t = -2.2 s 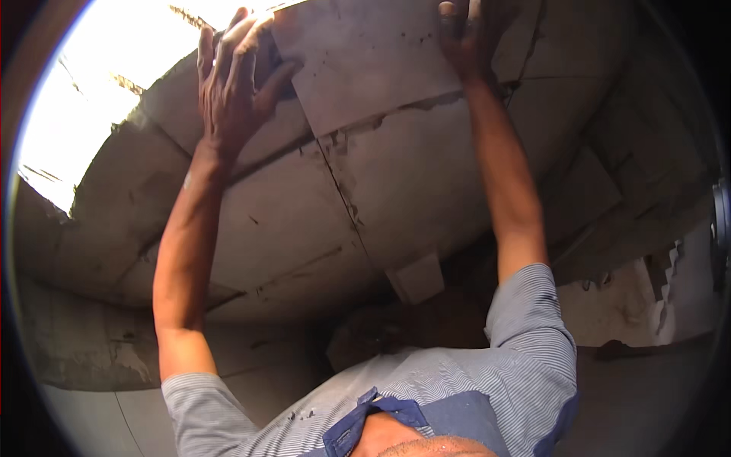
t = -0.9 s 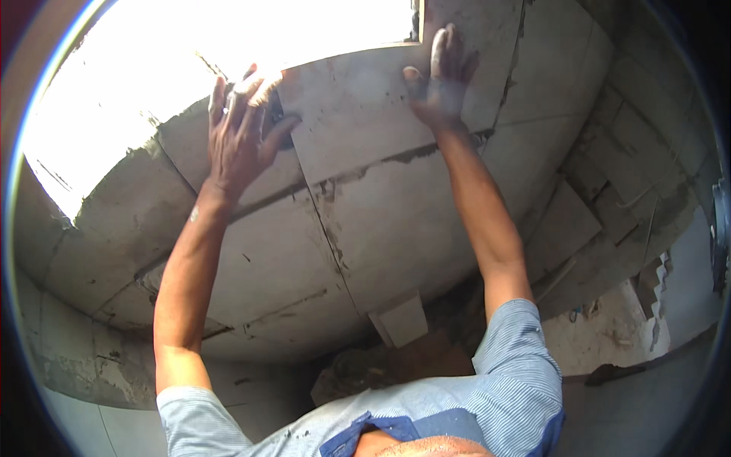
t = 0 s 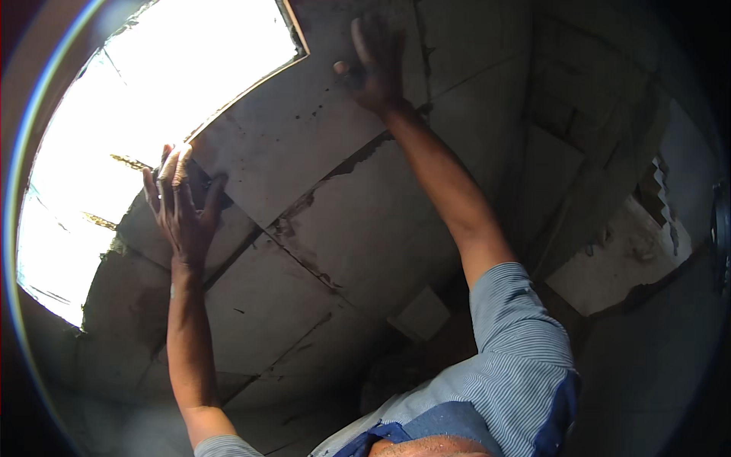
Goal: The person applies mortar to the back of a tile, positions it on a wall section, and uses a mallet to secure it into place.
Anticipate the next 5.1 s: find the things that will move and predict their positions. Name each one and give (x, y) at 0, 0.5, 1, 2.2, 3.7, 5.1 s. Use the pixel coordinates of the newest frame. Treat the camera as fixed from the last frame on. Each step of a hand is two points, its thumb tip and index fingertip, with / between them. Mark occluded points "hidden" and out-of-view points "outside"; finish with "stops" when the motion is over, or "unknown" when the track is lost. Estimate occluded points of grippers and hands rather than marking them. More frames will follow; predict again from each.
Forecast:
L-shaped ceramic tile: (314, 126) (326, 102) (318, 96) (276, 154) hidden hidden
rubber mallet with wooden handle: hidden hidden hidden hidden (428, 381) (347, 424)
right hand: (334, 64)/(360, 19) (360, 71)/(385, 25) (341, 77)/(361, 34) (299, 104)/(320, 51) (434, 392)/(434, 391) (374, 433)/(367, 426)

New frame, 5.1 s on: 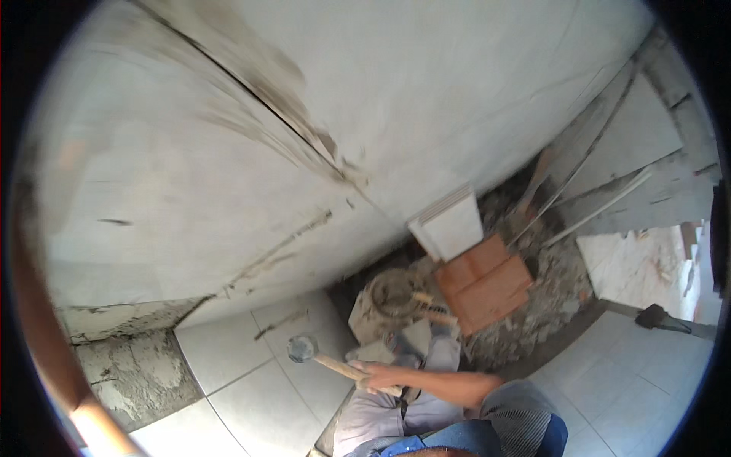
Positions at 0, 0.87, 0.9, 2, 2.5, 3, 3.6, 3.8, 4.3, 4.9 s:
rubber mallet with wooden handle: (329, 362) hidden hidden outside outside outside outside outside outside hidden
right hand: (359, 384)/(353, 369) outside outside outside/(426, 0) outside/(379, 2) outside/(380, 2) outside/(343, 8) outside outside outside

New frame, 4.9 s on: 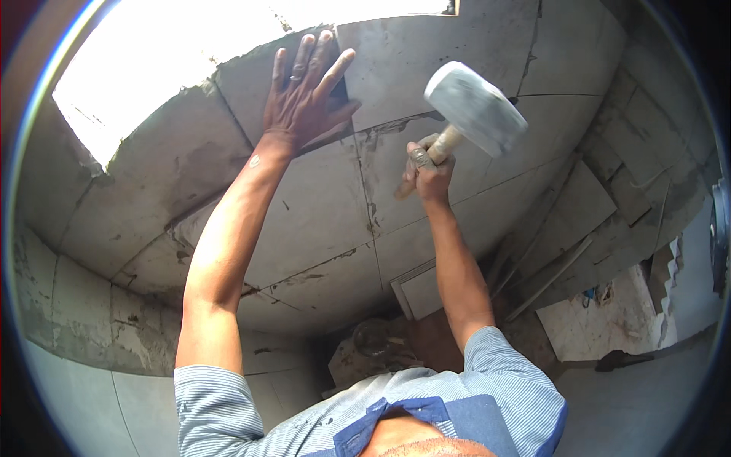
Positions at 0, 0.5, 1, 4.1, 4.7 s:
L-shaped ceramic tile: (423, 55) (429, 56) (435, 56) hidden (438, 57)
rubber mallet with wooden handle: (453, 134) (468, 113) (471, 114) (427, 346) hidden
right hand: (407, 143)/(414, 151) (429, 130)/(435, 135) (437, 130)/(437, 137) (428, 315)/(428, 312) (463, 102)/(476, 80)

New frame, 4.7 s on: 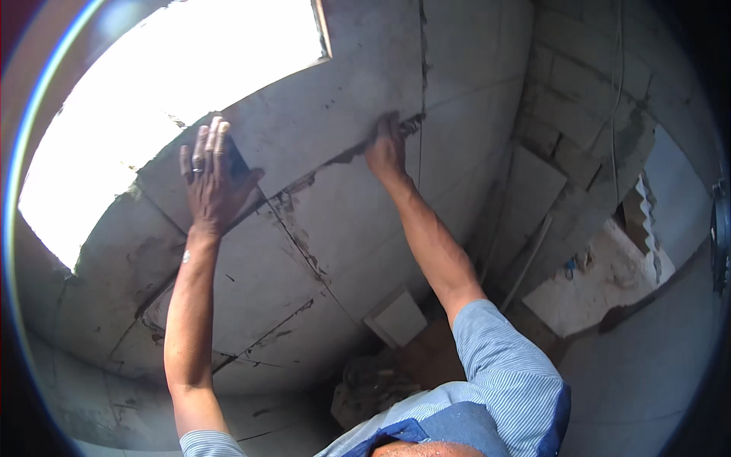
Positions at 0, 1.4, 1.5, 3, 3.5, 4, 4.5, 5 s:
L-shaped ceramic tile: (326, 109) (328, 109) (326, 109) (349, 106) (356, 110) (373, 109) (382, 102) (389, 100)
left hand: (259, 166)/(225, 120) (266, 175)/(236, 166) (268, 182)/(238, 175) (281, 183)/(266, 189) (261, 178)/(299, 172) (276, 163)/(303, 141) (288, 161)/(314, 140) (285, 158)/(316, 144)
right hand: (374, 138)/(382, 112) outside outside outside outside outside outside outside

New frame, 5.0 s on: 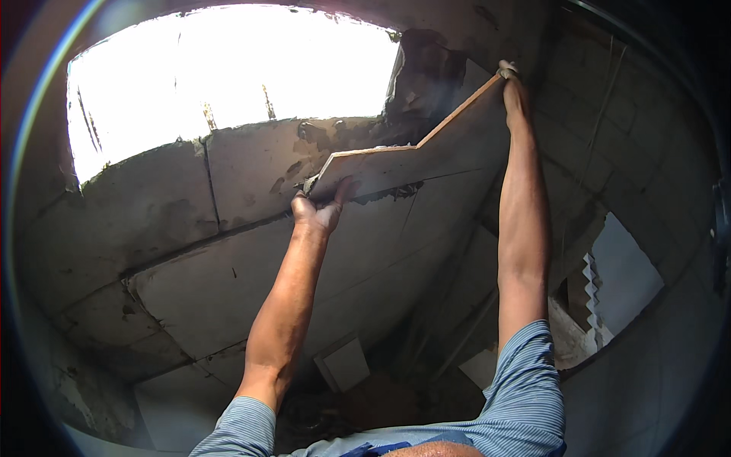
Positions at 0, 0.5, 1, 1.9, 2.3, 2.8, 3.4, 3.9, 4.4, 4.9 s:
L-shaped ceramic tile: (411, 163) (417, 167) (435, 195) (422, 291) (413, 362) (384, 412) (334, 427) (326, 430) (323, 438) (310, 442)
left hand: (309, 182)/(335, 180) (314, 184)/(335, 174) (318, 199)/(338, 191) (342, 299)/(354, 294) (352, 363)/(357, 360) (332, 432)/(339, 429) outside outside outside (276, 455)/(270, 451)
right hand: (500, 67)/(510, 63) (516, 89)/(511, 89) (540, 198)/(536, 193) (524, 350)/(517, 335) (501, 401)/(501, 395) (472, 426)/(473, 416) (406, 420)/(404, 415) (398, 417)/(395, 415) (401, 433)/(395, 432) (386, 448)/(382, 449)

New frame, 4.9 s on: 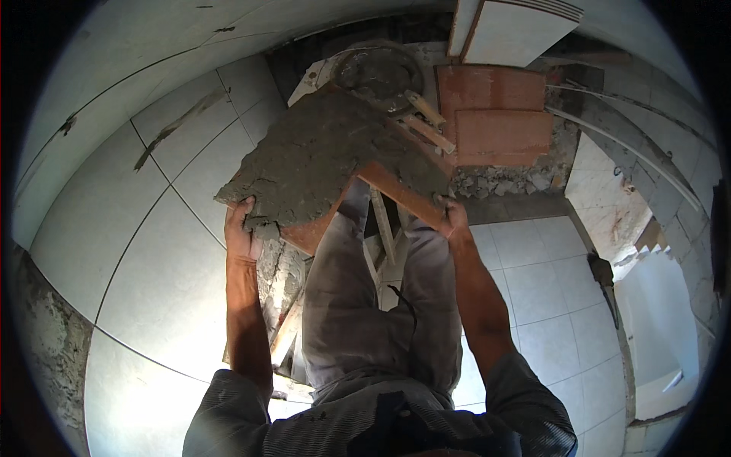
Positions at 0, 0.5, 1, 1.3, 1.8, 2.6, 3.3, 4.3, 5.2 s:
trowel with wooden handle: (417, 102) (417, 102) (417, 102) (406, 102) (395, 99) (393, 96) (426, 106) (319, 73) (337, 88)
left hand: (248, 203)/(246, 179) (280, 208)/(276, 181) (277, 206)/(273, 182) (280, 204)/(275, 181) (280, 205)/(277, 181) (289, 199)/(281, 172) (296, 195)/(291, 167) (297, 197)/(301, 179) (304, 198)/(308, 182)
right hand: (444, 198)/(438, 192) (453, 184)/(446, 180) (444, 130)/(453, 120) (412, 107)/(418, 95) (406, 122)/(413, 115) (405, 108)/(404, 82) (443, 106)/(454, 117) (364, 68)/(369, 59) (381, 83)/(376, 70)

